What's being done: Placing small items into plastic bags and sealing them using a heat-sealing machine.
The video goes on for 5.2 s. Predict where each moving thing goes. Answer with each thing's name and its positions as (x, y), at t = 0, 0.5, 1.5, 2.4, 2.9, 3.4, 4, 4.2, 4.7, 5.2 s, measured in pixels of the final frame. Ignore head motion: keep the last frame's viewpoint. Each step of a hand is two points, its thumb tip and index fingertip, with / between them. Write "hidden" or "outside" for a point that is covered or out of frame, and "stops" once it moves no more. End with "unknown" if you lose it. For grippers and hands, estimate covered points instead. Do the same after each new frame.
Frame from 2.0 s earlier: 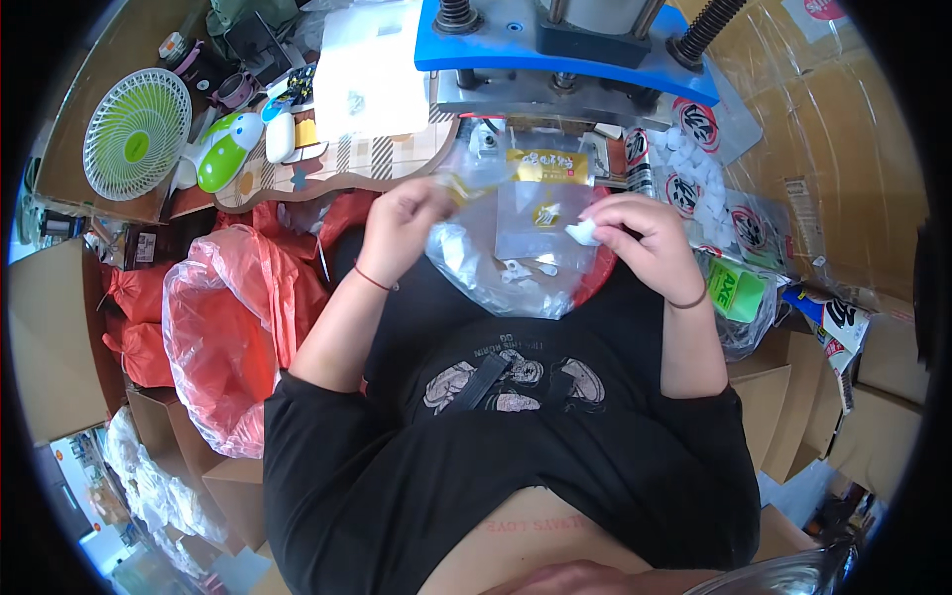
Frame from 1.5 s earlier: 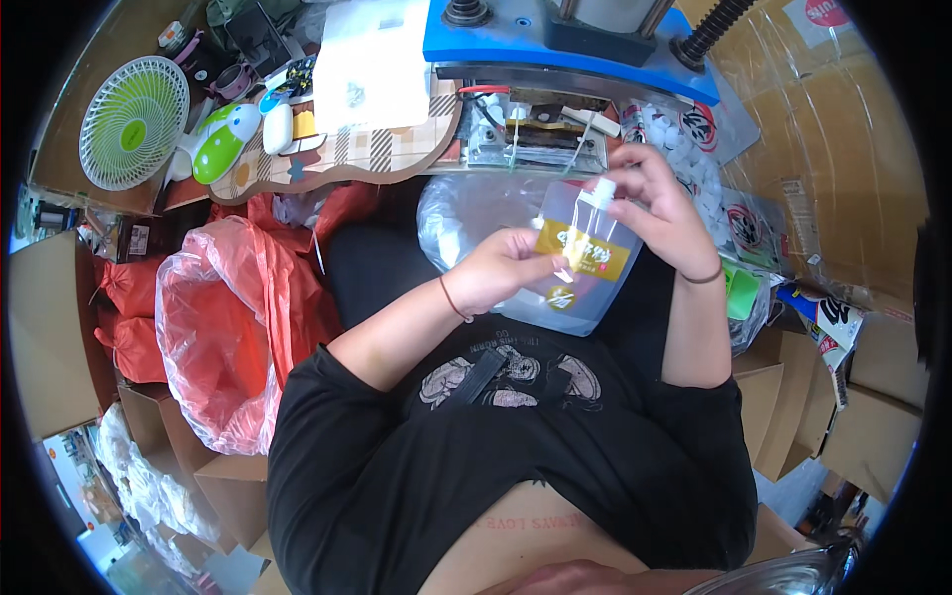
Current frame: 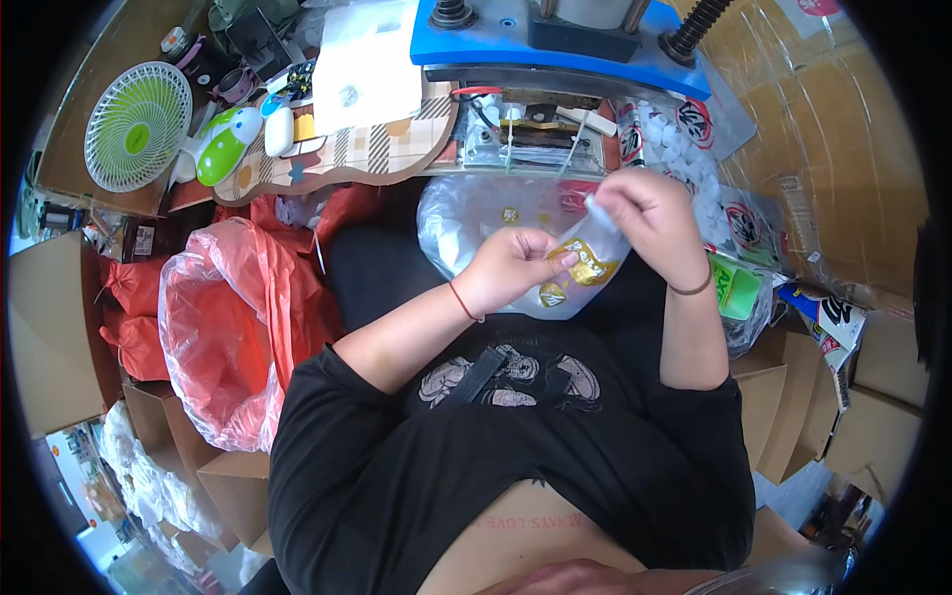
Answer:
clear pouch with gold label: (577, 265) (570, 248) (540, 204) hidden hidden hidden hidden hidden hidden hidden
clear pouch with gold label: (367, 67) (367, 67) (489, 195) (586, 272) (538, 184) (514, 190) (514, 190) hidden hidden hidden
clear pouch with gold label: hidden hidden (366, 68) (366, 68) (366, 68) (369, 79) (373, 90) (425, 130) (569, 265) (553, 197)
white plastic spout: (599, 207) (589, 182) hidden hidden hidden hidden hidden hidden hidden hidden
white plastic spout: hidden hidden (613, 199) (614, 220) (537, 117) hidden hidden hidden hidden hidden
white plastic spout: hidden hidden hidden hidden hidden hidden hidden (598, 160) (573, 139) (554, 124)
left hand: (571, 256)/(572, 269) (571, 256)/(583, 248) (475, 211)/(473, 216) (572, 277)/(581, 284) (536, 185)/(545, 184) (380, 141)/(374, 114) (373, 159)/(372, 143) (446, 200)/(450, 191) (532, 249)/(541, 255) (546, 203)/(553, 191)
right hand: (600, 197)/(602, 195) (651, 175)/(648, 154) (612, 204)/(611, 186) (617, 207)/(618, 203) (659, 197)/(665, 166) (629, 179)/(631, 159) (629, 188)/(638, 184) (587, 204)/(596, 198) (597, 215)/(603, 206) (656, 184)/(656, 156)

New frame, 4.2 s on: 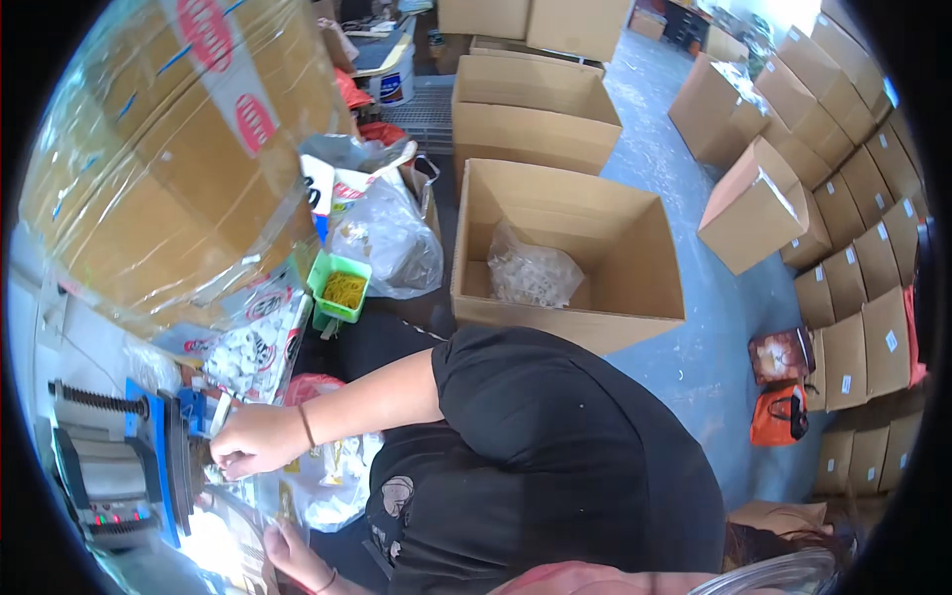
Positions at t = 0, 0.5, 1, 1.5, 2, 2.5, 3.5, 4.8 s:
clear pouch with gold label: (238, 528) (301, 476) (272, 461) (280, 456) (280, 456) hidden hidden hidden
clear pouch with gold label: hidden hidden (195, 552) (209, 557) (249, 522) (269, 500) (253, 484) hidden
clear pouch with gold label: hidden hidden hidden hidden (197, 559) (197, 559) (258, 507) (270, 465)
white plastic spout: hidden hidden hidden (234, 381) (220, 503) (222, 484) (214, 483) hidden
left hand: (285, 526)/(282, 518) (296, 495)/(304, 486) (267, 477)/(264, 465) (238, 536)/(218, 542) (287, 505)/(290, 501) (281, 477)/(279, 461) (278, 513)/(281, 508) (237, 491)/(239, 495)
right hand: (244, 480)/(242, 468) (254, 467)/(251, 458) (258, 371)/(237, 369) (251, 362)/(235, 361) (227, 475)/(229, 473) (245, 388)/(240, 376) (235, 462)/(233, 460) (288, 386)/(278, 372)

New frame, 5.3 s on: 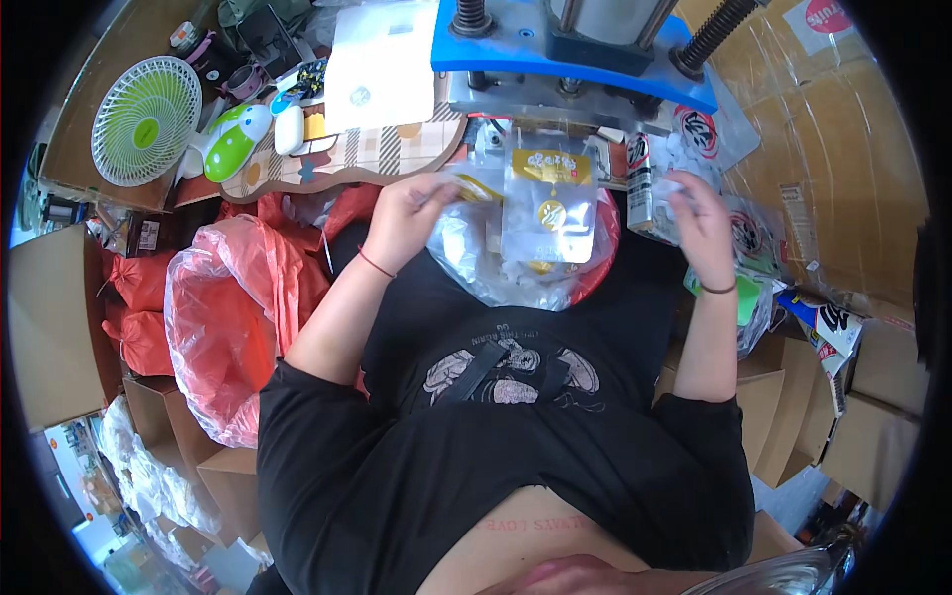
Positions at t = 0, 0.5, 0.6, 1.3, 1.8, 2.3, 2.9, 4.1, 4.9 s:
clear pouch with gold label: (469, 186) (570, 271) (583, 271) (546, 197) (546, 197) hidden hidden hidden hidden
clear pouch with gold label: (379, 67) (379, 67) (379, 67) (406, 125) (534, 206) (549, 200) (546, 197) hidden hidden
clear pouch with gold label: hidden hidden hidden hidden (377, 67) (377, 67) (412, 155) (559, 228) (530, 211)
clear pouch with gold label: hidden hidden hidden hidden hidden hidden hidden (381, 62) (433, 162)
white plastic spout: (665, 189) (605, 216) (610, 207) hidden hidden hidden hidden hidden hidden
white plastic spout: hidden hidden hidden (666, 180) (561, 161) (551, 127) hidden hidden hidden
white plastic spout: hidden hidden hidden hidden hidden hidden (672, 194) (567, 152) hidden
white plastic spout: hidden hidden hidden hidden hidden hidden hidden (675, 186) (640, 178)
left hand: (456, 188)/(460, 180) (566, 263)/(570, 264) (575, 271)/(585, 267) (419, 151)/(410, 112) (516, 223)/(518, 224) (551, 198)/(557, 197) (434, 179)/(434, 152) (561, 227)/(569, 220) (432, 191)/(441, 155)
right hand: (661, 196)/(656, 188) (603, 201)/(601, 195) (625, 191)/(621, 182) (674, 190)/(676, 174) (580, 175)/(580, 168) (656, 213)/(658, 193) (664, 201)/(666, 191) (658, 199)/(657, 166) (528, 256)/(523, 243)

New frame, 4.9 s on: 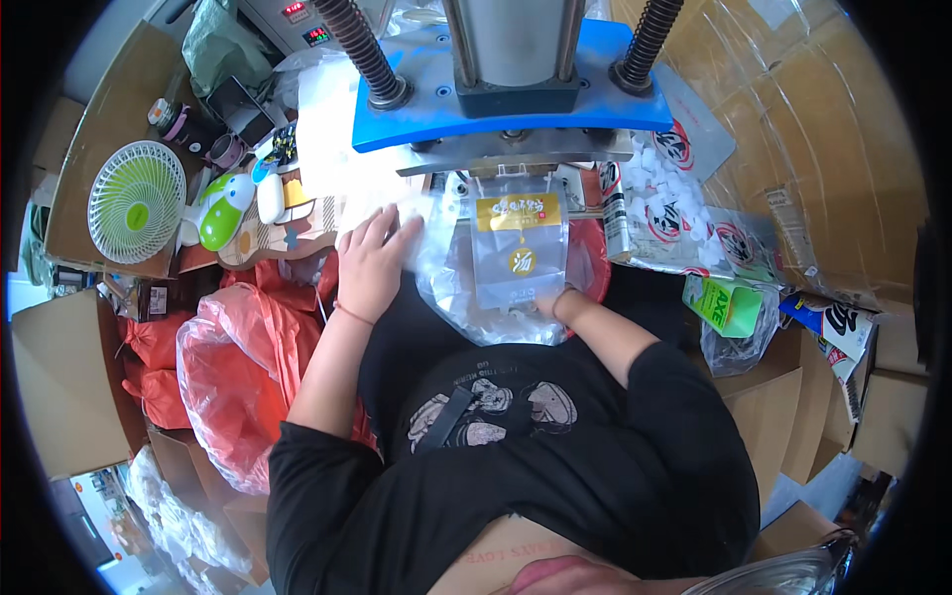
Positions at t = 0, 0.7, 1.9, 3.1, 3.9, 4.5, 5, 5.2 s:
clear pouch with gold label: (399, 220) (526, 289) (523, 244) hidden hidden hidden hidden hidden
clear pouch with gold label: hidden (328, 137) (392, 222) (515, 240) hidden hidden hidden hidden
clear pouch with gold label: hidden hidden (340, 125) (340, 125) (511, 283) (547, 300) (522, 235) (522, 235)
clear pouch with gold label: hidden hidden hidden hidden (323, 136) (323, 136) (331, 138) (379, 205)
white plastic spout: (602, 210) (562, 213) hidden hidden hidden hidden hidden hidden
white plastic spout: hidden hidden hidden hidden (521, 230) (561, 232) hidden hidden
left hand: (407, 246)/(409, 209) (517, 282)/(520, 290) (400, 233)/(398, 207) (433, 182)/(411, 163) (504, 279)/(503, 287) (545, 305)/(557, 297) (411, 179)/(388, 161) (394, 219)/(385, 191)
right hand: (523, 287)/(517, 274) (556, 226)/(564, 204) (659, 204)/(658, 186) (593, 250)/(596, 249) (532, 222)/(535, 212) (605, 210)/(597, 193) (641, 203)/(643, 180) (659, 196)/(663, 180)

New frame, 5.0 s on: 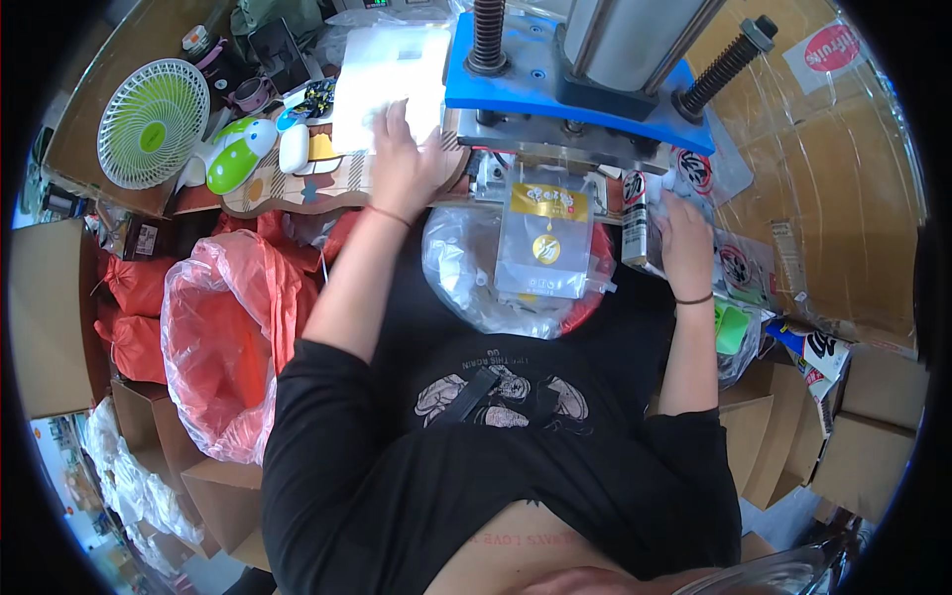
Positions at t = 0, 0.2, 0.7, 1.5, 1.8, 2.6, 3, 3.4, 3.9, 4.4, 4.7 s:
clear pouch with gold label: (390, 97) (420, 174) (546, 266) (545, 232) (545, 232) hidden hidden hidden hidden hidden hidden
clear pouch with gold label: hidden (391, 87) (391, 87) (391, 87) (418, 195) (553, 269) (544, 231) (544, 231) (544, 231) (544, 231) hidden
clear pouch with gold label: hidden hidden hidden hidden (388, 88) (388, 88) (388, 88) (413, 178) (545, 259) (566, 314) (556, 253)
white plastic spout: hidden (676, 214) (571, 207) hidden hidden hidden hidden hidden hidden hidden hidden
white plastic spout: hidden hidden hidden (659, 226) (672, 232) (571, 204) hidden hidden hidden hidden hidden
white plastic spout: hidden hidden hidden hidden hidden hidden hidden (668, 232) (629, 231) (601, 258) (563, 183)
left hand: (455, 156)/(433, 135) (428, 192)/(425, 162) (526, 269)/(528, 268) (462, 156)/(448, 134) (431, 213)/(430, 190) (558, 273)/(566, 270) (453, 143)/(429, 122) (419, 201)/(417, 185) (528, 279)/(524, 276) (567, 304)/(574, 302) (555, 257)/(565, 248)
right hand: (659, 222)/(664, 202) (678, 219)/(683, 205) (585, 215)/(581, 211) (658, 231)/(659, 210) (664, 238)/(670, 223) (652, 213)/(655, 198) (650, 226)/(651, 212) (664, 240)/(671, 227) (613, 237)/(629, 225) (596, 252)/(599, 244) (656, 227)/(658, 212)

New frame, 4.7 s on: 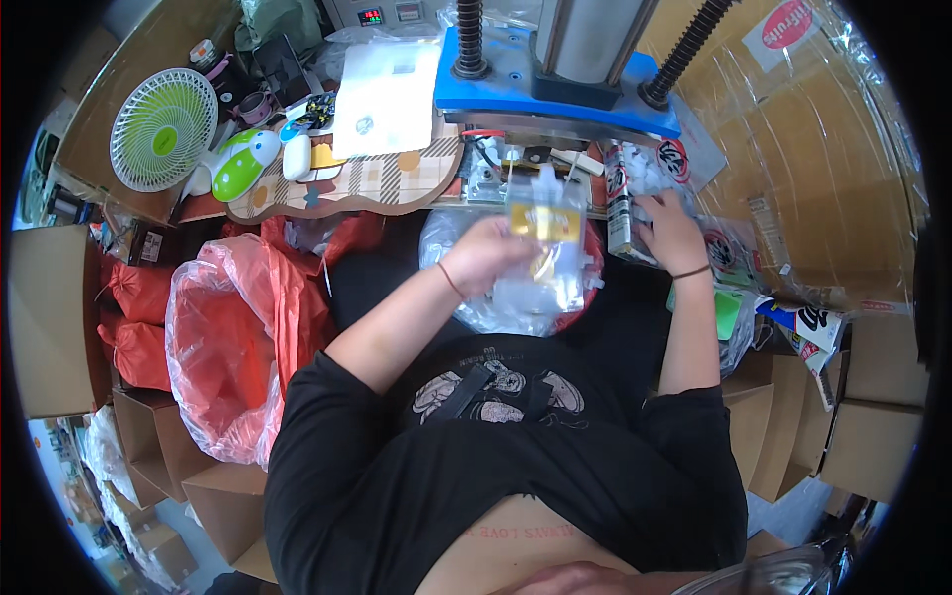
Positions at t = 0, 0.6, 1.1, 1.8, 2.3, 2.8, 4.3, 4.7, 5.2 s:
clear pouch with gold label: (543, 245) (534, 227) (534, 227) (534, 227) hidden hidden hidden hidden hidden
clear pouch with gold label: (385, 98) (418, 174) (525, 261) (569, 300) (535, 227) (535, 227) hidden hidden hidden
clear pouch with gold label: hidden hidden (386, 99) (386, 99) (386, 99) (466, 212) (533, 227) hidden hidden
clear pouch with gold label: hidden hidden hidden hidden hidden (384, 99) (440, 196) (534, 258) (531, 221)
white plastic spout: hidden (655, 215) (548, 207) (592, 239) hidden hidden hidden hidden hidden
white plastic spout: hidden hidden hidden hidden (655, 221) (564, 247) hidden hidden hidden
white plastic spout: hidden hidden hidden hidden hidden hidden (646, 223) (564, 207) (536, 160)
left hand: (542, 249)/(551, 241) (424, 201)/(424, 176) (516, 262)/(518, 267) (564, 299)/(574, 294) (471, 165)/(453, 148) (449, 225)/(451, 220) (432, 224)/(432, 209) (519, 259)/(524, 264) (531, 226)/(541, 221)
right hand: (639, 218)/(640, 204) (650, 219)/(655, 210) (559, 207)/(561, 209) (605, 230)/(605, 219) (650, 221)/(654, 204) (585, 234)/(583, 224) (639, 228)/(646, 209) (569, 207)/(568, 195) (640, 213)/(637, 193)

